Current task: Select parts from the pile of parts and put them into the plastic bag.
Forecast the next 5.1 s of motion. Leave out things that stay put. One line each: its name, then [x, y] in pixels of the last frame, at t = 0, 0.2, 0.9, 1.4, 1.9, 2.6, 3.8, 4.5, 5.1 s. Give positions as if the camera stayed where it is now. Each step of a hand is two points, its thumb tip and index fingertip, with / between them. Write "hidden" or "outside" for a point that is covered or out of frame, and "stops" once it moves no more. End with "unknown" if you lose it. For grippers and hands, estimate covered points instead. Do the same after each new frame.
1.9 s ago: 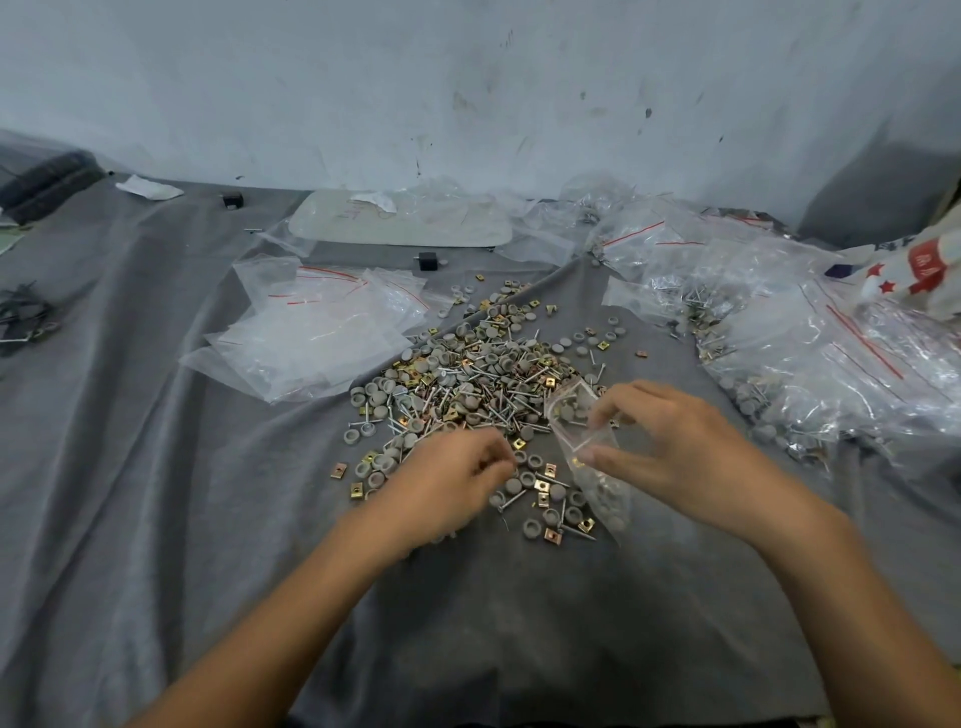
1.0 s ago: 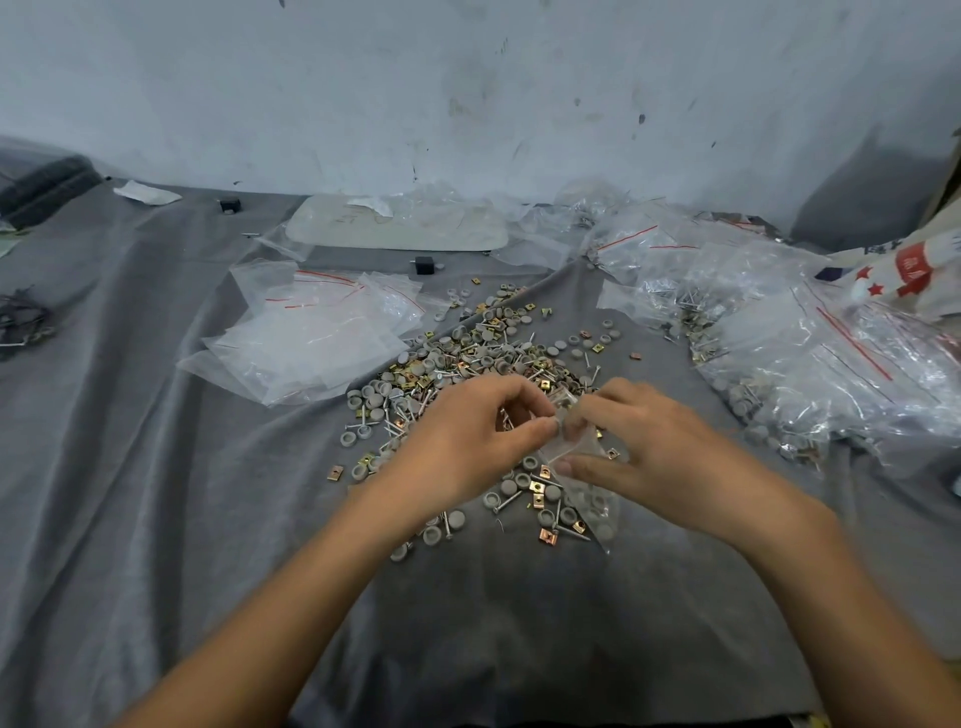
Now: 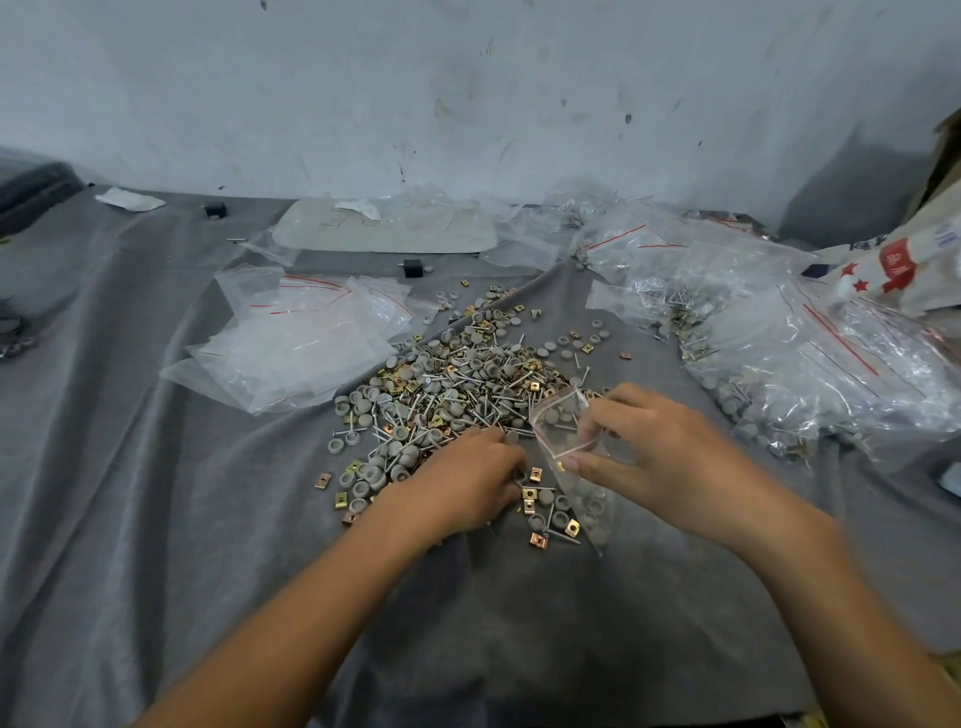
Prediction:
left hand: [522, 483]/[526, 465] [518, 488]/[512, 472] [489, 426]/[484, 435] [535, 429]/[552, 421] [528, 397]/[526, 398] [542, 509]/[544, 484] [485, 416]/[492, 422] [524, 397]/[523, 394] [539, 469]/[538, 463]
right hand: [564, 462]/[582, 451] [564, 465]/[581, 455] [554, 471]/[572, 460] [541, 479]/[557, 464] [559, 468]/[575, 455] [557, 465]/[573, 455] [548, 472]/[563, 462] [564, 466]/[579, 456] [581, 458]/[593, 448]

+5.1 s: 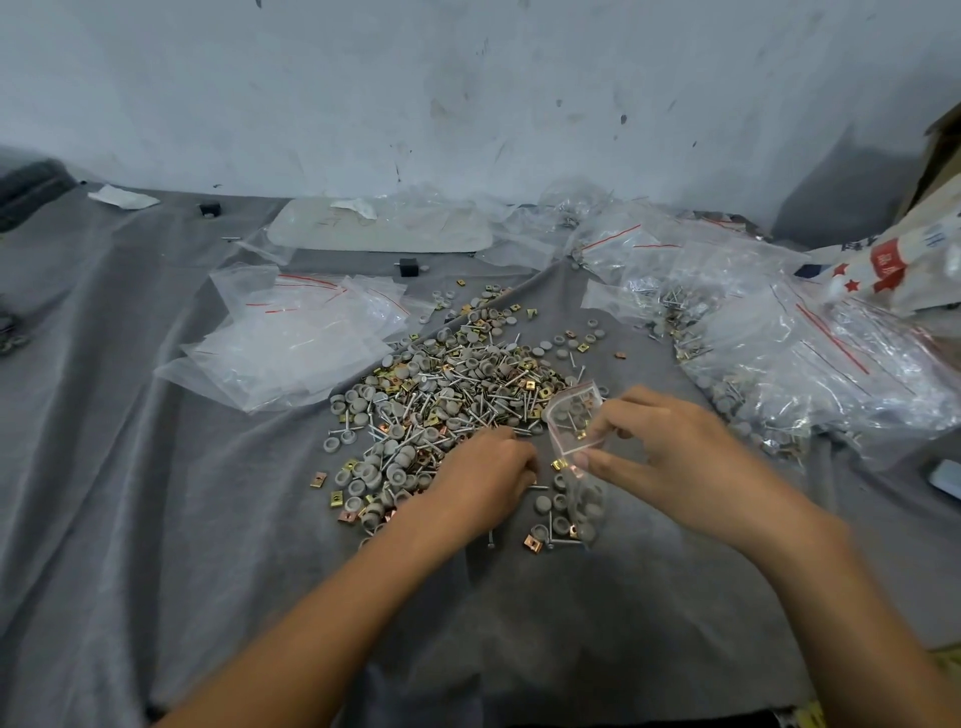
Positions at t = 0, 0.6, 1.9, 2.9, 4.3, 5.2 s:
small clear zip bag: [580, 458] [565, 463] [570, 462] [558, 470] [570, 464] [563, 469]
left hand: [535, 468]/[534, 462] [506, 395]/[498, 397] [516, 463]/[513, 455] [527, 402]/[520, 401] [537, 544]/[528, 532] [530, 397]/[536, 407]
right hand: [576, 456]/[589, 446] [557, 460]/[567, 443] [562, 463]/[570, 448] [540, 469]/[552, 455] [563, 463]/[573, 452] [553, 469]/[564, 455]

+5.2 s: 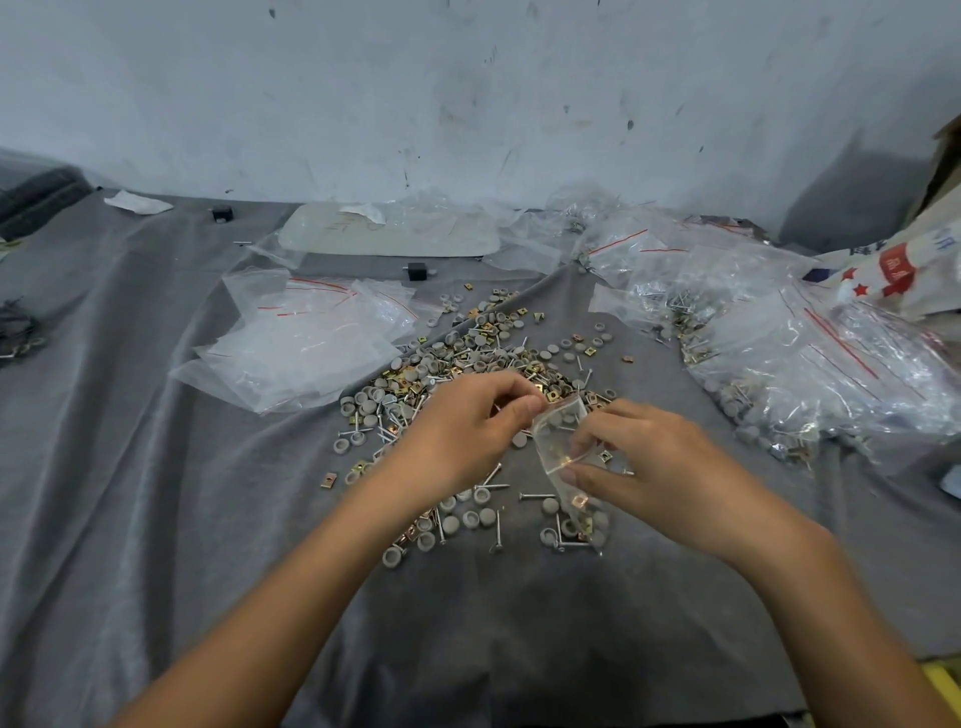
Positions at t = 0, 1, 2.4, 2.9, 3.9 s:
left hand: [539, 399]/[545, 409] [504, 411]/[492, 408] [420, 527]/[435, 477] [460, 500]/[448, 476] [441, 397]/[447, 406]
right hand: [562, 471]/[572, 457] [560, 473]/[569, 460] [546, 478]/[558, 468] [536, 481]/[547, 469] [545, 480]/[557, 470]

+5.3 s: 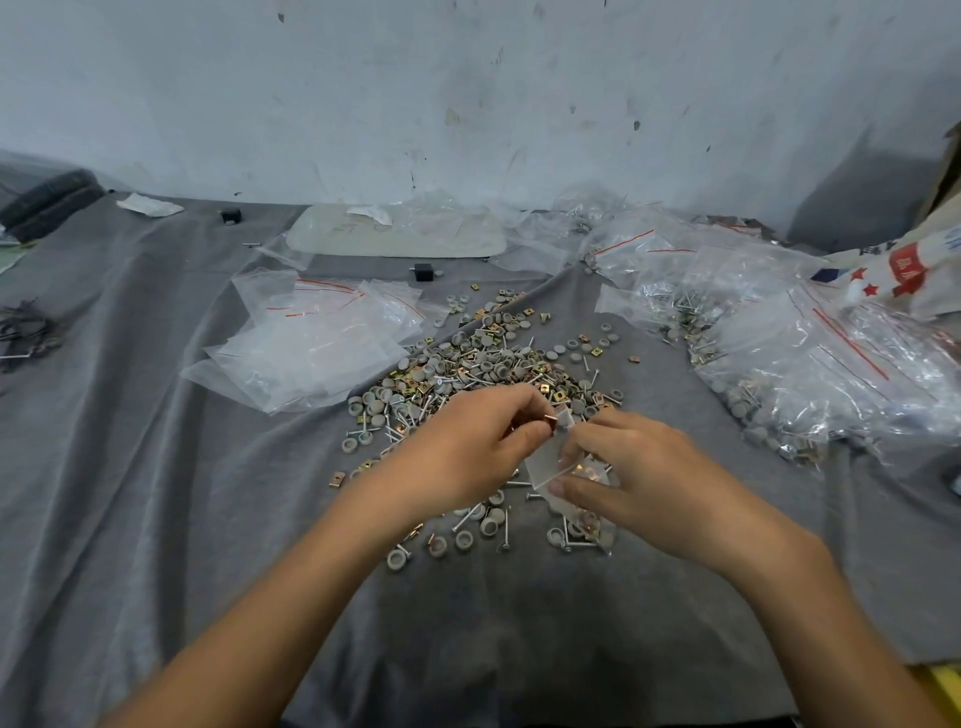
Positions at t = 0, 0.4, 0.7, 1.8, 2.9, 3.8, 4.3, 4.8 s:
small clear zip bag: [568, 480] [567, 480] [566, 481] [568, 477] [631, 416] [679, 373] [615, 443] [592, 444]
left hand: [550, 427]/[549, 435] [562, 436]/[542, 442] [542, 423]/[551, 412] [503, 413]/[514, 419] [491, 471]/[495, 454] [480, 400]/[487, 386] [437, 420]/[438, 432] [468, 452]/[464, 448]
right hand: [547, 485]/[557, 470] [548, 485]/[556, 470] [547, 485]/[563, 471] [554, 482]/[567, 469] [668, 395]/[697, 400] [716, 344]/[723, 347] [615, 425]/[633, 426] [598, 431]/[612, 430]

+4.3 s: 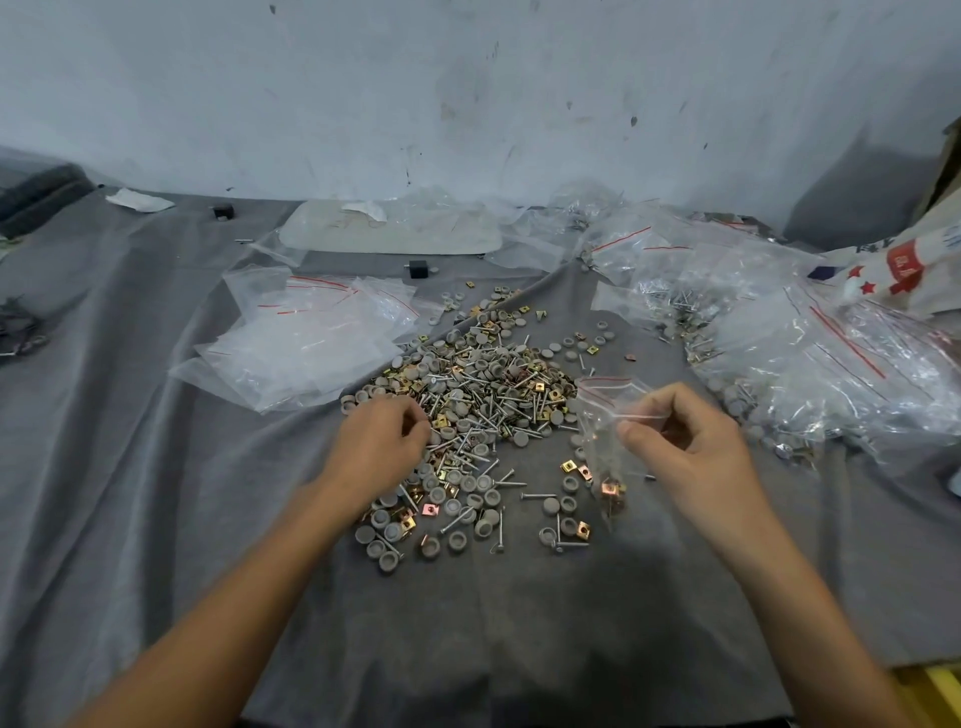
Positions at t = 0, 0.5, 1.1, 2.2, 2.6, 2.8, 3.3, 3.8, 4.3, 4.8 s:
small clear zip bag: [610, 443] [587, 445] [556, 461] [552, 469] [549, 472] [545, 470] [541, 468] [528, 475] [533, 482] [544, 479]
left hand: [431, 419]/[431, 431] [462, 452]/[457, 447] [446, 414]/[438, 394] [483, 470]/[462, 441] [479, 466]/[467, 455] [463, 464]/[458, 456] [458, 445]/[444, 454] [468, 433]/[462, 416] [497, 443]/[498, 419] [510, 447]/[536, 421]
right hand: [610, 425]/[628, 427] [592, 431]/[607, 430] [554, 464]/[568, 457] [546, 486]/[564, 482] [544, 487]/[560, 483] [539, 485]/[555, 482] [535, 483]/[550, 478] [521, 488]/[526, 477] [514, 482]/[524, 461] [526, 479]/[533, 456]

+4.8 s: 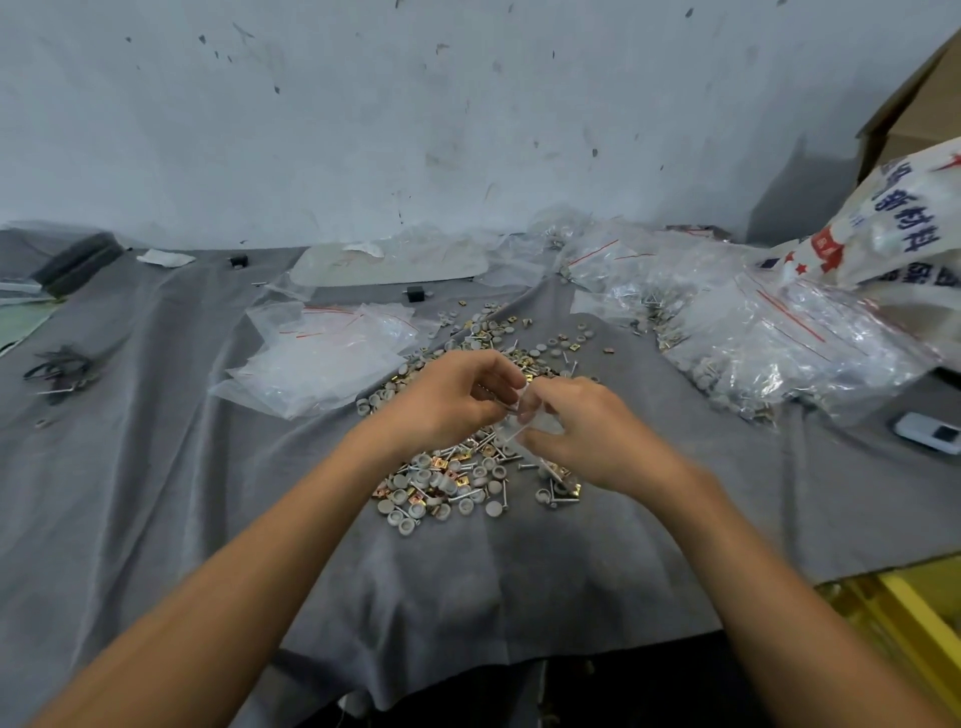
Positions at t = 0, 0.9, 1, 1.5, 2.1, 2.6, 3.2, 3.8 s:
small clear zip bag: [532, 435] [535, 430] [536, 428] [532, 429] [530, 431] [525, 434] [541, 429] [551, 426]
left hand: [501, 413]/[520, 388] [475, 378]/[483, 376] [462, 435]/[460, 440] [453, 439]/[444, 447] [446, 423]/[413, 444] [501, 383]/[507, 384] [481, 426]/[481, 433] [498, 448]/[485, 445]
right hand: [516, 436]/[521, 418] [528, 435]/[538, 424] [529, 436]/[540, 427] [526, 438]/[537, 429] [525, 440]/[535, 430] [518, 440]/[524, 428] [542, 432]/[548, 424] [552, 434]/[564, 428]

